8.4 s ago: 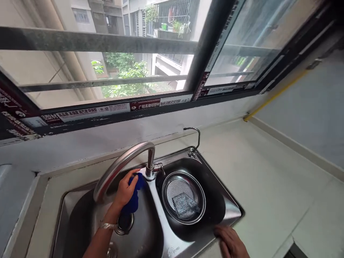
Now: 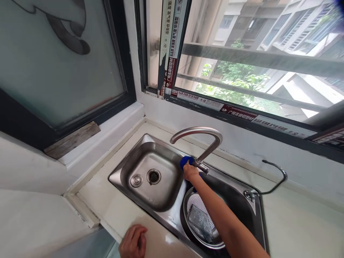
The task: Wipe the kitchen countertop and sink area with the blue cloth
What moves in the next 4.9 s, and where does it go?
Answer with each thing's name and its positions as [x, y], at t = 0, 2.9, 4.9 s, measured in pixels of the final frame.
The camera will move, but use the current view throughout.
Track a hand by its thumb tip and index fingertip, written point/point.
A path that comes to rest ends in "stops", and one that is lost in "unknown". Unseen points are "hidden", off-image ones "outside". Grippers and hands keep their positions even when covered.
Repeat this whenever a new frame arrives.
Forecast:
blue cloth: [186, 161] outside outside
right hand: [182, 174]/[185, 162] outside outside

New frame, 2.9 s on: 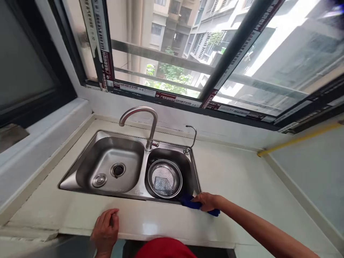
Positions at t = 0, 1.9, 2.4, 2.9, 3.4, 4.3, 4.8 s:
blue cloth: [195, 204] [208, 203] [206, 182] [198, 152] [193, 155] [205, 207] [201, 180]
right hand: [205, 209]/[191, 203] [211, 215]/[202, 203] [207, 188]/[198, 181] [199, 155]/[194, 151] [197, 159]/[194, 153] [209, 213]/[201, 200] [204, 185]/[198, 175]

